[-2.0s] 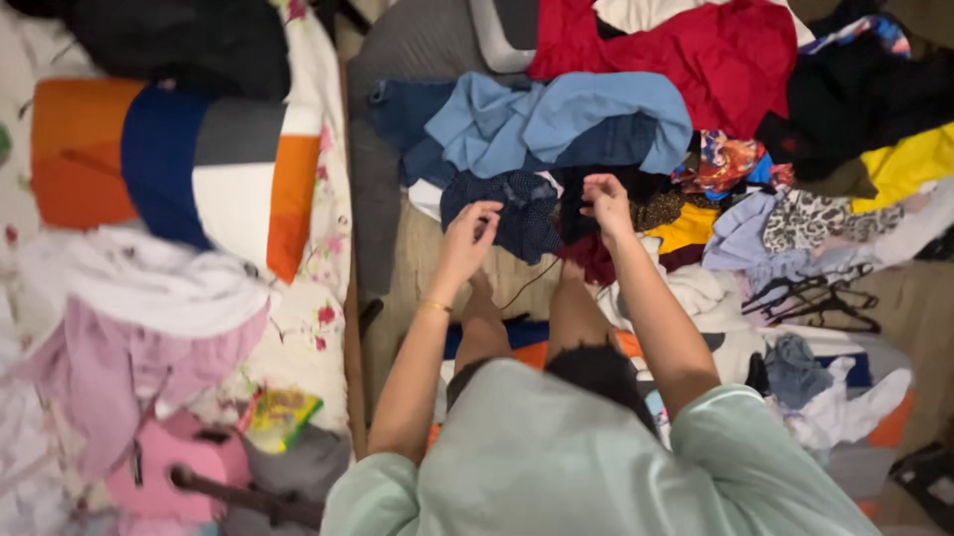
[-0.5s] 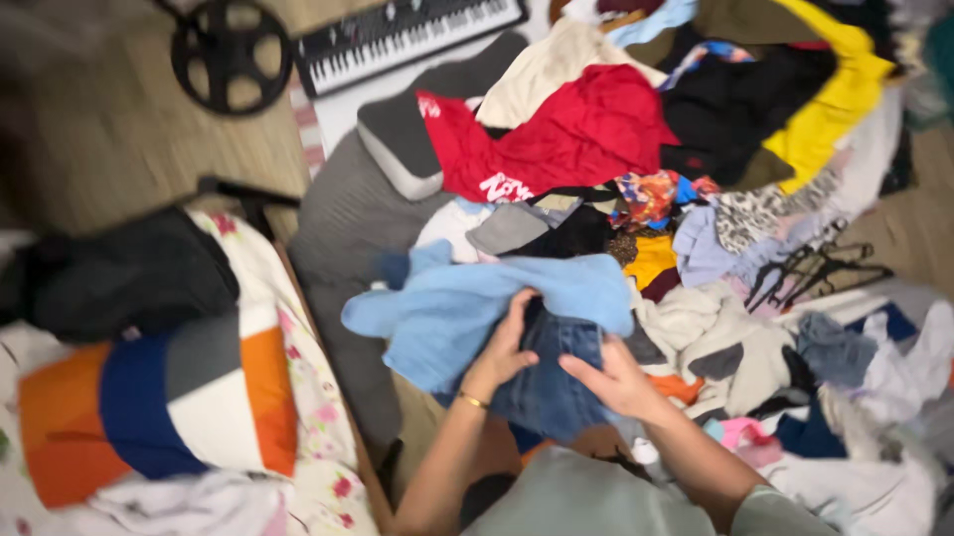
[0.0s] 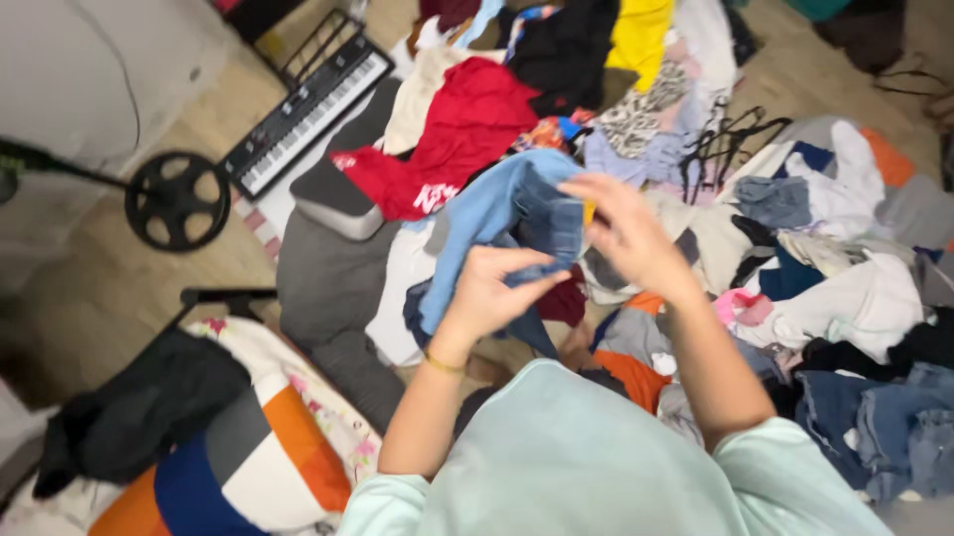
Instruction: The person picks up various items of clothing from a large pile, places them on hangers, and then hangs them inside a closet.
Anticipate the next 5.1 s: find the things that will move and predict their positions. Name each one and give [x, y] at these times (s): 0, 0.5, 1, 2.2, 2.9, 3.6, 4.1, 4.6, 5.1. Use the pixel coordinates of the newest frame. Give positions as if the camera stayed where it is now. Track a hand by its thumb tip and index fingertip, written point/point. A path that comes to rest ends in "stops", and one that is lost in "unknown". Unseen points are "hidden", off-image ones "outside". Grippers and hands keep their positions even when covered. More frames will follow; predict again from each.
dark blue denim shorts: [546, 231] [721, 266] [718, 242] [718, 284] [742, 256] [735, 238] [739, 253] [724, 274] [692, 262]
left hand: [554, 272]/[545, 263] [836, 246]/[835, 218] [748, 276]/[771, 249] [670, 244]/[668, 207] [710, 216]/[708, 221] [709, 240]/[706, 256] [727, 258]/[704, 272] [714, 303]/[706, 298] [700, 307]/[686, 301]
right hand: [584, 231]/[573, 195] [666, 212]/[639, 205] [679, 156]/[644, 169] [717, 270]/[699, 234] [792, 259]/[790, 248] [718, 283]/[725, 270] [740, 290]/[742, 276] [737, 294]/[734, 286] [704, 291]/[704, 285]

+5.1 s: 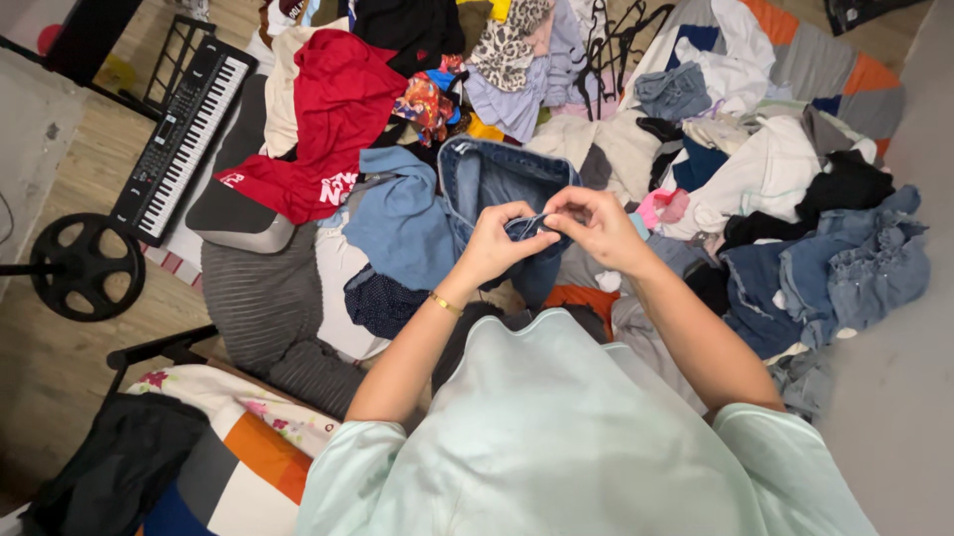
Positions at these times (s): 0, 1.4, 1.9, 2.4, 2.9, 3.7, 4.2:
dark blue denim shorts: [504, 201] [608, 145] [639, 123] [704, 67] [763, 75] [620, 14] [596, 57]
left hand: [550, 237]/[539, 235] [484, 126]/[487, 116] [471, 81]/[486, 64] [628, 86]/[640, 67] [769, 48]/outside [610, 12]/outside [592, 52]/[582, 52]
right hand: [548, 222]/[548, 215] [734, 149]/[752, 130] [780, 120]/[805, 107] [781, 24]/[797, 46] [808, 18]/outside outside [636, 53]/[636, 51]

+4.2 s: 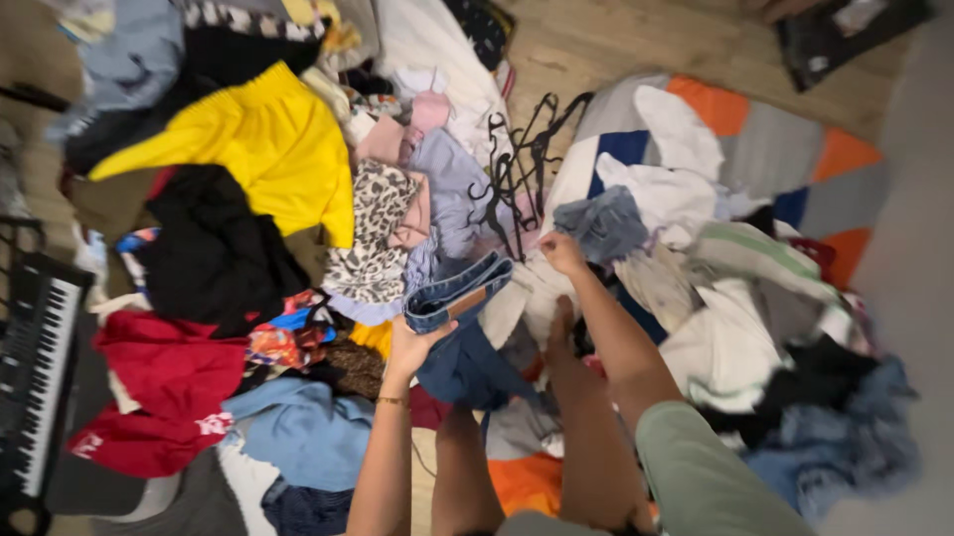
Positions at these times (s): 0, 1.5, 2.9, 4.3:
dark blue denim shorts: [462, 328] [434, 429] outside [382, 495]
black plastic hanger: [514, 208] [407, 370] [381, 371] [341, 417]
left hand: [455, 326]/[444, 320] [422, 412]/[406, 387] [381, 369]/[398, 383] [304, 414]/[264, 378]
right hand: [533, 240]/[533, 236] [481, 376]/[484, 365] outside [484, 520]/[489, 489]

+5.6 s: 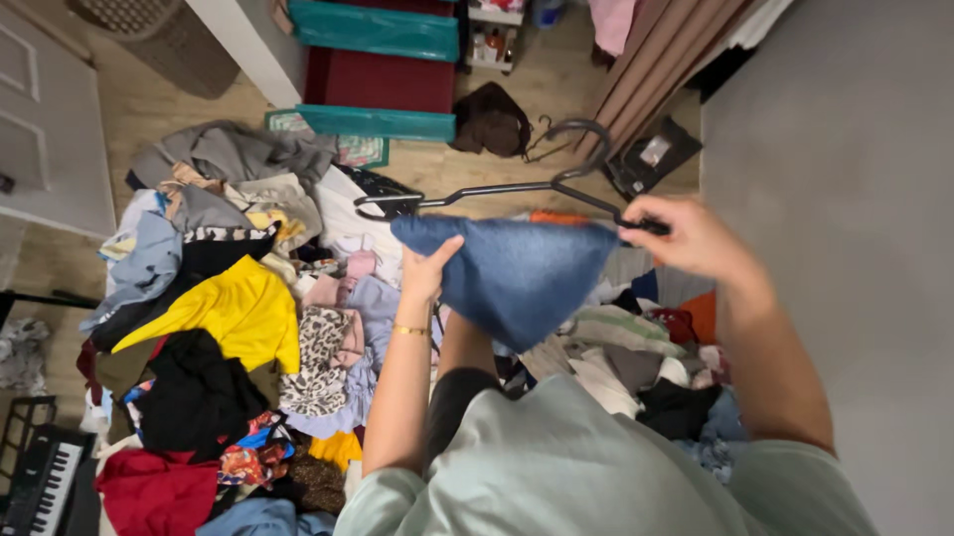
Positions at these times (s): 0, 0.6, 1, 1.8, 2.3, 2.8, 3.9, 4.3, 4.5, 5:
dark blue denim shorts: [514, 272] [449, 109] outside outside outside outside outside outside outside outside
black plastic hanger: [522, 188] [456, 15] outside outside outside outside outside outside outside outside
left hand: [464, 242]/[449, 224] [398, 93]/[389, 77] [400, 18]/outside outside outside outside outside outside outside outside
right hand: [625, 238]/[621, 229] [536, 87]/[529, 92] outside outside outside outside outside outside outside outside

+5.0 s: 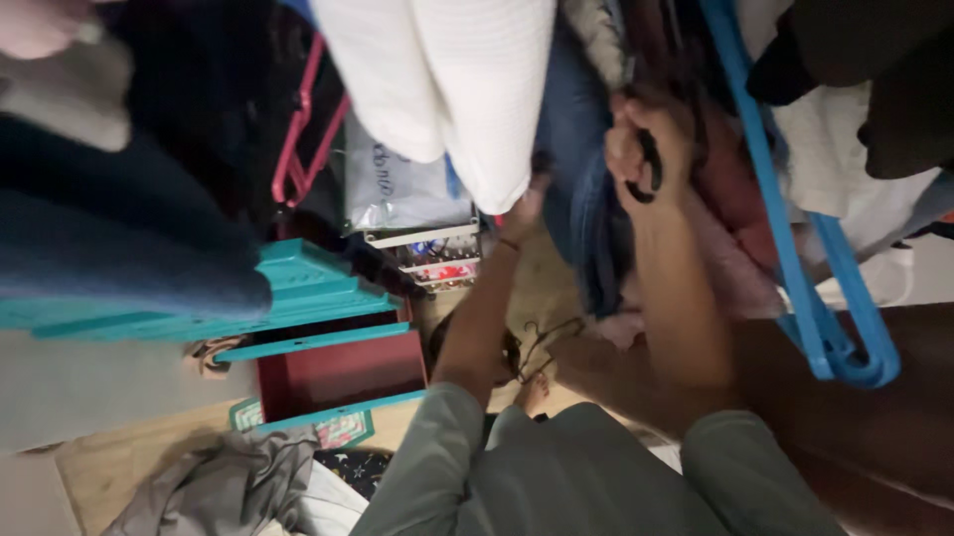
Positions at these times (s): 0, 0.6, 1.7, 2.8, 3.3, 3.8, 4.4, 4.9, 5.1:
dark blue denim shorts: [578, 179] [544, 122] hidden hidden hidden hidden hidden hidden hidden
black plastic hanger: [637, 97] [574, 79] hidden hidden hidden hidden hidden hidden hidden
left hand: [546, 173]/[540, 143] [518, 243]/[516, 232] [564, 492]/[579, 482] outside outside outside outside outside outside
right hand: [637, 104]/[622, 112] [572, 107]/[557, 110] [595, 511]/[597, 498] outside outside outside outside outside outside

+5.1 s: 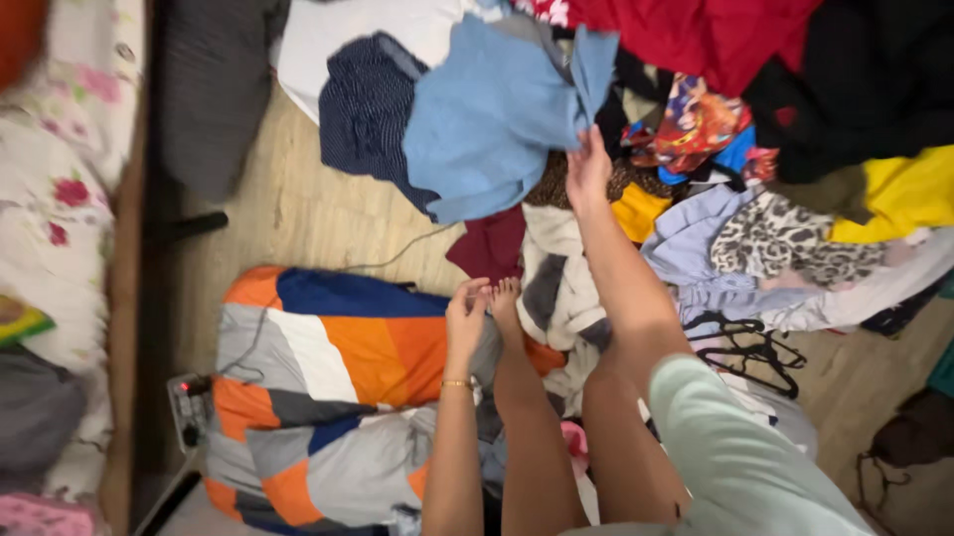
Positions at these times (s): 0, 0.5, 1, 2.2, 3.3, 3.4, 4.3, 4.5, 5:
light blue garment: [499, 116] [633, 284] [760, 295] [782, 439] [764, 289] [775, 287] outside outside [916, 420]
black plastic hanger: hidden hidden hidden outside [795, 365] [788, 378] outside outside outside
left hand: [485, 297]/[487, 285] [554, 273]/[549, 222] [870, 465]/[860, 412] [909, 491]/outside [824, 304]/[809, 297] [827, 313]/[811, 303] outside outside outside
right hand: [596, 129]/[582, 119] [842, 368]/[733, 314] [859, 395]/[920, 382] outside [747, 329]/[744, 328] [768, 345]/[767, 347] outside outside outside

